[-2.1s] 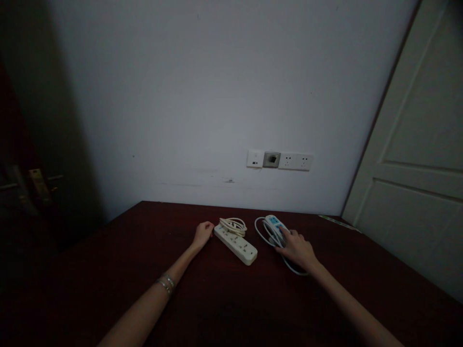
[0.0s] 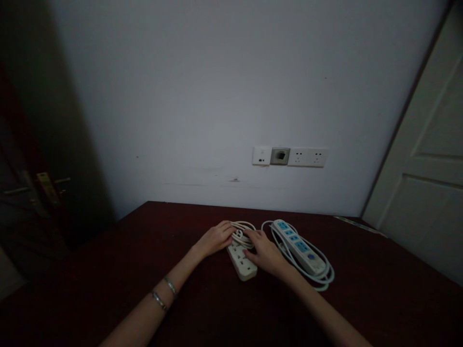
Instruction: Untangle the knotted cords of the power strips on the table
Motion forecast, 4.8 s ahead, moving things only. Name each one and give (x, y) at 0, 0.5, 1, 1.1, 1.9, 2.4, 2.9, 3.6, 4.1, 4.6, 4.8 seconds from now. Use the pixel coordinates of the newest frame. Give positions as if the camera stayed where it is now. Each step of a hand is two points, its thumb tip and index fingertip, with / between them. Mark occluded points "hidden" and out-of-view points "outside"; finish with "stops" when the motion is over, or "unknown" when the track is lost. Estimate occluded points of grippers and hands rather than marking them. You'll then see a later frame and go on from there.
white power strip with cream cord and plug: (241, 256) (240, 264) (239, 263) (239, 264) (244, 267) (244, 267) (233, 261) (203, 250) stops
left hand: (232, 238)/(239, 233) (232, 238)/(238, 234) (232, 237)/(233, 234) (231, 236)/(233, 233) (244, 233)/(249, 234) (259, 266)/(250, 237) (241, 267)/(237, 231) (197, 255)/(215, 228) (268, 265)/(269, 228) (309, 248)/(315, 242) (299, 246)/(317, 253)
right hand: (248, 251)/(243, 233) (254, 236)/(248, 232) (248, 243)/(241, 238) (250, 236)/(244, 232) (277, 203)/(277, 198) (344, 184)/(353, 180) (426, 182)/(450, 178) (428, 185)/(444, 183) (343, 183)/(349, 185) (370, 185)/(347, 175) (377, 186)/(342, 173)

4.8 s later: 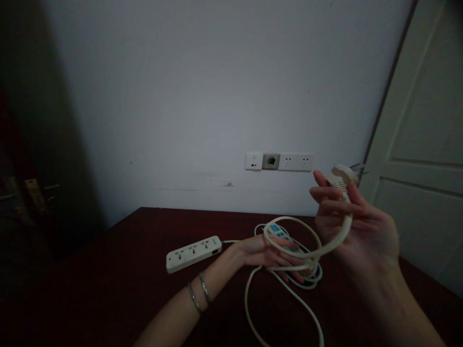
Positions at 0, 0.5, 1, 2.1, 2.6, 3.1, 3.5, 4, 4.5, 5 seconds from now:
white power strip with cream cord and plug: (195, 254) (184, 251) (201, 246) (189, 251) (189, 252) (191, 252) stops
left hand: (286, 245)/(303, 251) (234, 191)/(259, 193) (230, 194)/(236, 185) (253, 200)/(259, 193) (255, 207)/(262, 205) (261, 221)/(267, 222) (268, 223)/(277, 218) (297, 252)/(292, 234) (270, 237)/(268, 225) (272, 243)/(267, 242)
right hand: (343, 187)/(315, 176) (321, 189)/(310, 179) (345, 179)/(339, 172) (268, 211)/(271, 231) (263, 223)/(259, 214) (265, 209)/(263, 210) (272, 201)/(275, 207) (264, 206)/(270, 207) (276, 198)/(276, 196) (296, 189)/(293, 190)

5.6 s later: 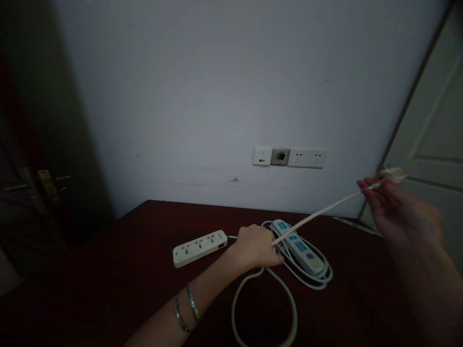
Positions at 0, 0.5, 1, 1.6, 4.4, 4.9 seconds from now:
white power strip with cream cord and plug: (200, 248) (200, 247) (190, 251) (197, 249) (190, 258) (205, 254)
left hand: (283, 256)/(275, 250) (266, 254)/(261, 244) (265, 260)/(262, 249) (260, 245)/(261, 242) (253, 301)/(264, 263) (203, 276)/(204, 283)
right hand: (377, 186)/(377, 183) (405, 194)/(408, 191) (413, 200)/(418, 200) (439, 196)/(446, 197) unknown

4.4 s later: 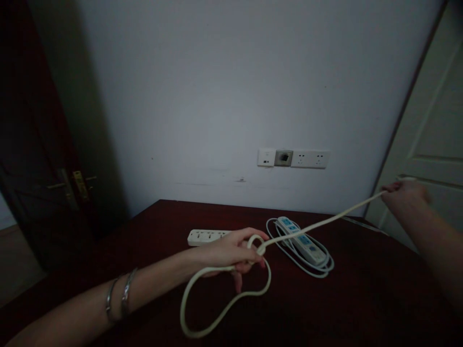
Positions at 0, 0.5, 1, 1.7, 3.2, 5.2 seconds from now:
white power strip with cream cord and plug: (210, 237) (222, 235) (214, 236) (194, 235) (202, 236) (213, 238)
left hand: (263, 266)/(271, 242) (221, 251)/(222, 256) (231, 197)/(237, 198) (248, 192)/(280, 220) (256, 209)/(261, 210) (262, 299)/(257, 316)

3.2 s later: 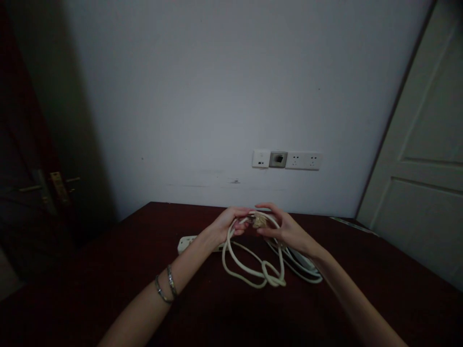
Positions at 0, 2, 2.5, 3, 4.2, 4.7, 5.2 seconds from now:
white power strip with cream cord and plug: (191, 244) (202, 248) (205, 245) (205, 243) (201, 241) (203, 241) (203, 238)
left hand: (250, 214)/(255, 215) (254, 320)/(249, 338) (246, 300)/(244, 317) (215, 248)/(217, 253) (265, 254)/(286, 262) (243, 227)/(258, 225) (247, 232)/(254, 235)

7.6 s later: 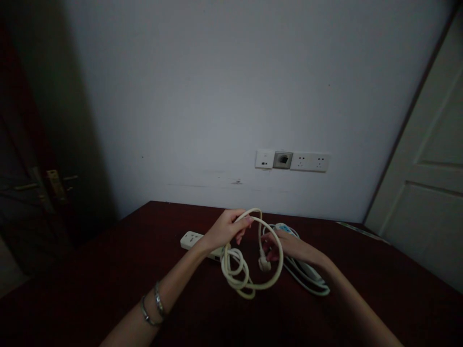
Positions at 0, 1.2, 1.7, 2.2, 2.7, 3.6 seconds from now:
white power strip with cream cord and plug: (195, 242) (197, 246) (196, 246) (203, 246) (204, 247) (208, 248)
left hand: (254, 218)/(247, 230) (244, 218)/(242, 227) (244, 222)/(242, 230) (256, 228)/(258, 215) (268, 245)/(266, 226) (245, 229)/(247, 232)
right hand: (260, 236)/(263, 251) (261, 240)/(253, 211) (259, 238)/(254, 233) (268, 219)/(268, 227) (271, 214)/(269, 226) (332, 189)/(322, 199)

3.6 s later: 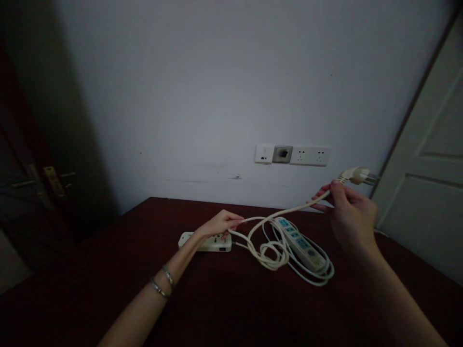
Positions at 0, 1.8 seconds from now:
white power strip with cream cord and plug: (207, 242) (201, 255)
left hand: (244, 223)/(247, 226) (271, 318)/(247, 341)

